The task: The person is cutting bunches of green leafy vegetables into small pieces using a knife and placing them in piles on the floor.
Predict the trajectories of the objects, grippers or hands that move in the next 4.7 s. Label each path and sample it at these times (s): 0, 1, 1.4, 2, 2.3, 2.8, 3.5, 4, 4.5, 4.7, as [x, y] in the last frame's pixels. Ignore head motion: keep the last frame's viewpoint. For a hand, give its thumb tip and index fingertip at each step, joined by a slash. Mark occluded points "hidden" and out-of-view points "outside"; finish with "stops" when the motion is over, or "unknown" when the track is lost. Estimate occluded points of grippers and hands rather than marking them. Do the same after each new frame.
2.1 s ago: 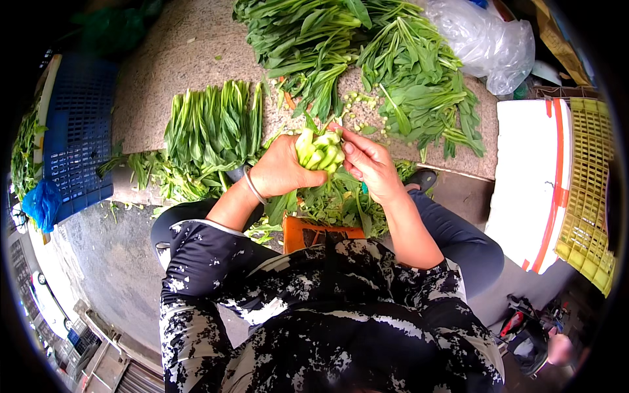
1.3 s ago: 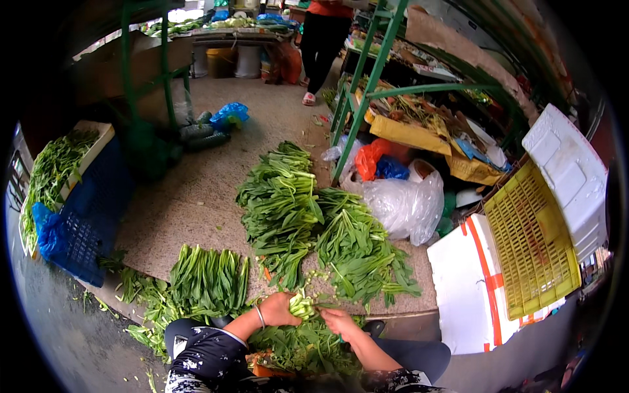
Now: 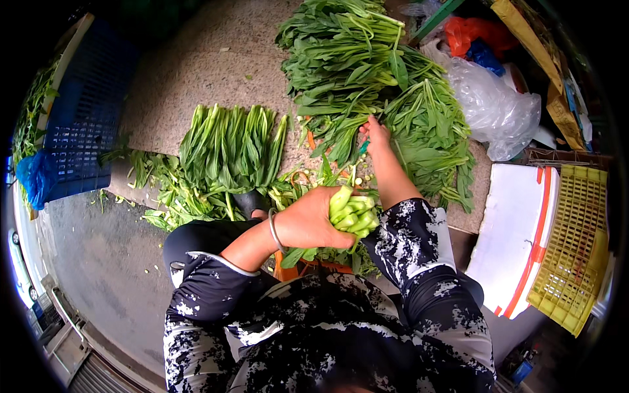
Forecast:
small knife with teal handle: [367, 144] [395, 224] [389, 225] [382, 226] [327, 208] [264, 175] [365, 150] [360, 154] [386, 202] [389, 219]
bunch of leafy greens: [350, 214] [352, 214] [350, 212] [344, 201] [298, 179] [236, 144] hidden hidden hidden hidden
bunch of leafy greens: hidden [348, 139] [348, 139] [348, 139] [348, 139] [348, 139] [348, 139] [340, 152] [359, 207] [372, 208]
left hand: [354, 241]/[364, 213] [352, 240]/[362, 213] [349, 239]/[360, 212] [355, 218]/[361, 194] [314, 169]/[313, 156] [243, 138]/[231, 115] [256, 164]/[245, 136] [313, 194]/[314, 174] [357, 190]/[357, 176] [365, 195]/[365, 181]
right hand: [370, 115]/[369, 121] [402, 204]/[379, 191] [380, 214]/[373, 193] [388, 206]/[381, 187] [308, 194]/[311, 183] [248, 145]/[253, 147] [359, 136]/[361, 134] [353, 135]/[354, 140] [373, 187]/[367, 180] [399, 193]/[383, 176]

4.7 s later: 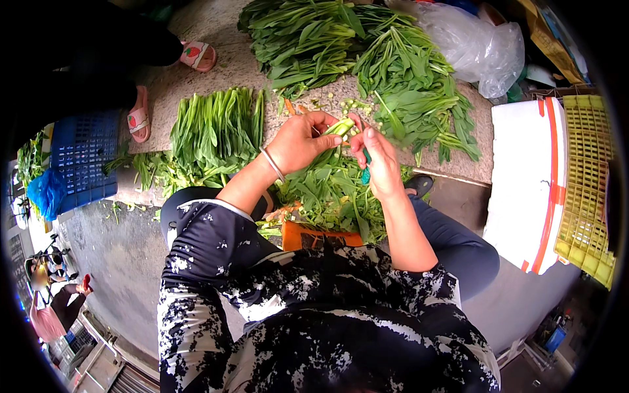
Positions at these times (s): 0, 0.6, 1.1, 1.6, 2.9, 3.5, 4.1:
small knife with teal handle: [367, 162] [374, 184] [370, 164] [357, 121] [403, 140] [424, 135] [377, 158]
bunch of leafy greens: [330, 142] [322, 167] [327, 148] [318, 147] [323, 155] [320, 154] [314, 160]
leafy green stalk: hidden hidden hidden hidden [373, 109] [382, 106] [343, 147]
left hand: [337, 141]/[335, 129] [338, 165]/[340, 163] [340, 166]/[328, 124] [332, 167]/[332, 153] [322, 162]/[326, 151] [321, 159]/[326, 149] [351, 159]/[348, 144]
right hand: [368, 130]/[352, 120] [360, 156]/[349, 147] [353, 151]/[350, 150] [351, 88]/[347, 94] [400, 111]/[402, 110] [422, 107]/[423, 109] [359, 145]/[358, 136]

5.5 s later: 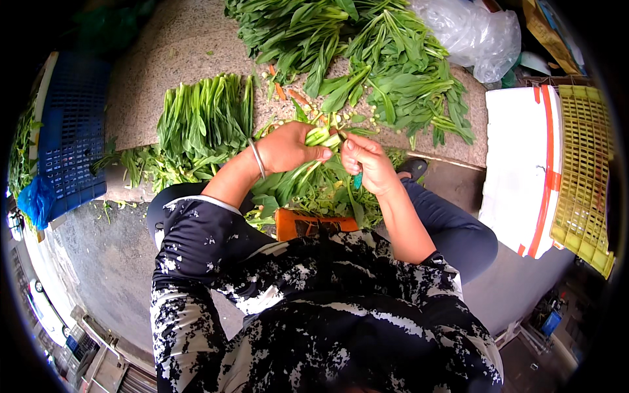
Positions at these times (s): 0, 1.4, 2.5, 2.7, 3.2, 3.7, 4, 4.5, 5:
small knife with teal handle: [355, 171] [344, 156] [351, 119] [333, 92] [352, 133] [346, 164] [338, 127] [330, 129] [356, 158]
bunch of leafy greens: [314, 149] [306, 140] [304, 156] [296, 141] [281, 122] [293, 132] [300, 123] [298, 127] [296, 146]
leafy green stalk: [344, 88] [344, 88] [344, 88] [307, 72] [300, 99] [305, 146] hidden hidden hidden
left hand: [332, 155]/[328, 151] [328, 124]/[320, 118] [333, 151]/[335, 139] [328, 138]/[327, 133] [302, 112]/[295, 108] [315, 112]/[311, 103] [318, 132]/[312, 120] [315, 141]/[310, 128] [317, 152]/[308, 135]
right hand: [348, 143]/[333, 135] [324, 146]/[327, 142] [339, 87]/[344, 90] [322, 68]/[330, 69] [334, 122]/[334, 113] [323, 166]/[319, 149] [339, 129]/[335, 105] [321, 131]/[322, 113] [327, 128]/[342, 121]

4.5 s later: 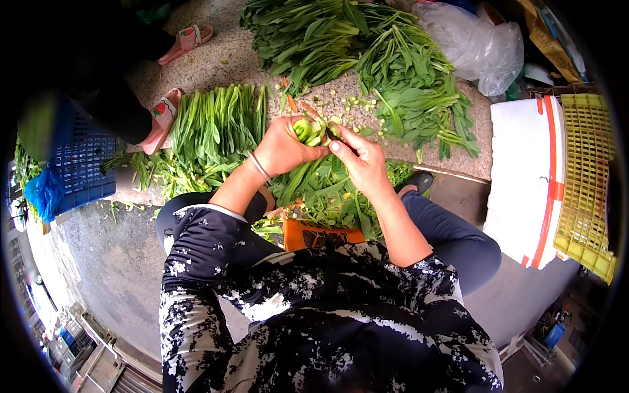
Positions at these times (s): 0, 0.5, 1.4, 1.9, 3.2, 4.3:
small knife with teal handle: [341, 140] [365, 170] [347, 99] [374, 127] [379, 164] [433, 148]
bunch of leafy greens: [311, 138] [309, 156] [306, 143] [325, 135] [333, 155] [296, 145]
leafy green stalk: hidden hidden [335, 83] [354, 105] [354, 129] [375, 136]
left hand: [327, 152]/[323, 139] [329, 162]/[321, 146] [325, 158]/[326, 139] [333, 149]/[336, 126] [337, 174]/[343, 153] [316, 137]/[319, 121]
right hand: [333, 142]/[334, 125] [337, 140]/[351, 134] [347, 72]/[352, 75] [354, 118]/[360, 104] [370, 125]/[357, 120] [426, 136]/[424, 119]

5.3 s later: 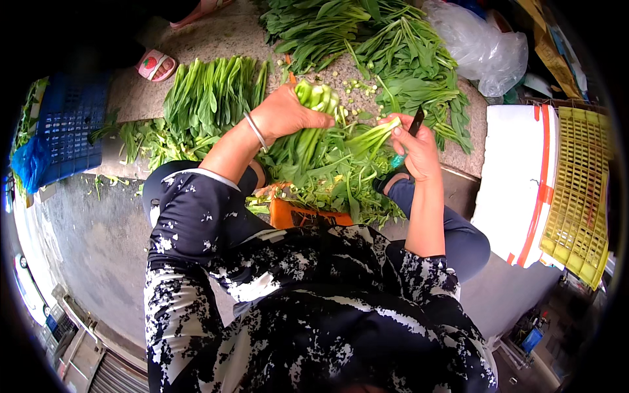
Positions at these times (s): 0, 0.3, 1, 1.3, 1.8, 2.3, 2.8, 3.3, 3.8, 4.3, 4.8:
small knife with teal handle: [409, 137] [371, 124] [352, 110] [359, 96] [284, 107] [320, 129] [337, 80] [323, 71] [345, 154] [371, 100] [360, 146]
bunch of leafy greens: [310, 120] [322, 138] [313, 152] [320, 122] [260, 104] [199, 88] hidden hidden hidden hidden hidden
leafy green stalk: [374, 137] [335, 137] hidden hidden hidden hidden hidden hidden hidden hidden hidden
handful of loose leafy greens: hidden hidden hidden hidden hidden hidden [319, 57] [314, 53] [319, 75] stops
small bunch of leafy greens: hidden hidden hidden hidden hidden hidden hidden hidden hidden [332, 93] [337, 119]
left hand: [330, 124]/[334, 103] [344, 140]/[357, 115] [344, 150]/[345, 133] [338, 139]/[312, 88] [274, 111]/[266, 91] [216, 84]/[190, 73] [246, 110]/[236, 67] [277, 127]/[277, 103] [299, 135]/[302, 112] [320, 130]/[324, 111] [343, 116]/[342, 125]
right hand: [390, 126]/[385, 115] [355, 115]/[347, 104] [321, 116]/[319, 101] [330, 85]/[330, 81] [269, 60]/[267, 76] [307, 105]/[305, 110] [343, 55]/[342, 58] [333, 44]/[332, 52] [339, 119]/[342, 122] [357, 92]/[357, 92] [365, 115]/[346, 109]

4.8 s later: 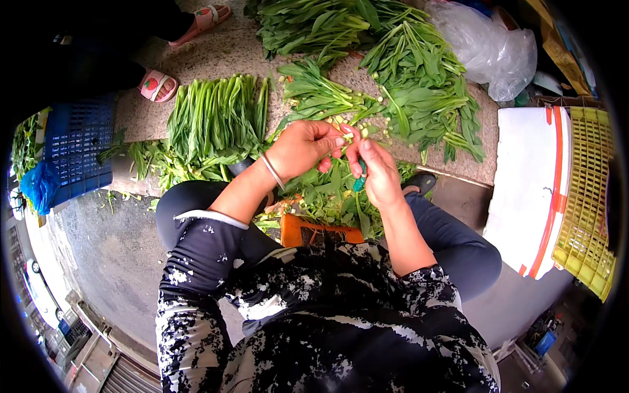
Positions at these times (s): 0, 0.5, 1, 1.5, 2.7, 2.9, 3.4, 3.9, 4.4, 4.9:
small knife with teal handle: [361, 172] [357, 179] [359, 108] [358, 174] [354, 122] [348, 117] [358, 156] [352, 183] [362, 90] [351, 88]
small bunch of leafy greens: [336, 143] [329, 149] [313, 137] [325, 139] [307, 147] [311, 149] [324, 149] [323, 148] [310, 137] [304, 133]
leafy green stalk: hidden hidden hidden hidden hidden hidden hidden [324, 86] [323, 83] [309, 89]
left hand: [343, 141]/[342, 149] [335, 143]/[338, 152] [320, 139]/[321, 127] [341, 143]/[333, 145] [321, 149]/[315, 147] [322, 152]/[313, 149] [333, 148]/[334, 134] [335, 147]/[327, 155] [326, 142]/[317, 135] [313, 140]/[313, 120]
right hand: [365, 140]/[345, 132] [349, 140]/[342, 140] [344, 106]/[348, 105] [366, 141]/[346, 135] [341, 124]/[349, 117] [343, 122]/[348, 116] [340, 146]/[337, 141] [350, 150]/[338, 137] [351, 92]/[356, 89] [336, 96]/[340, 88]

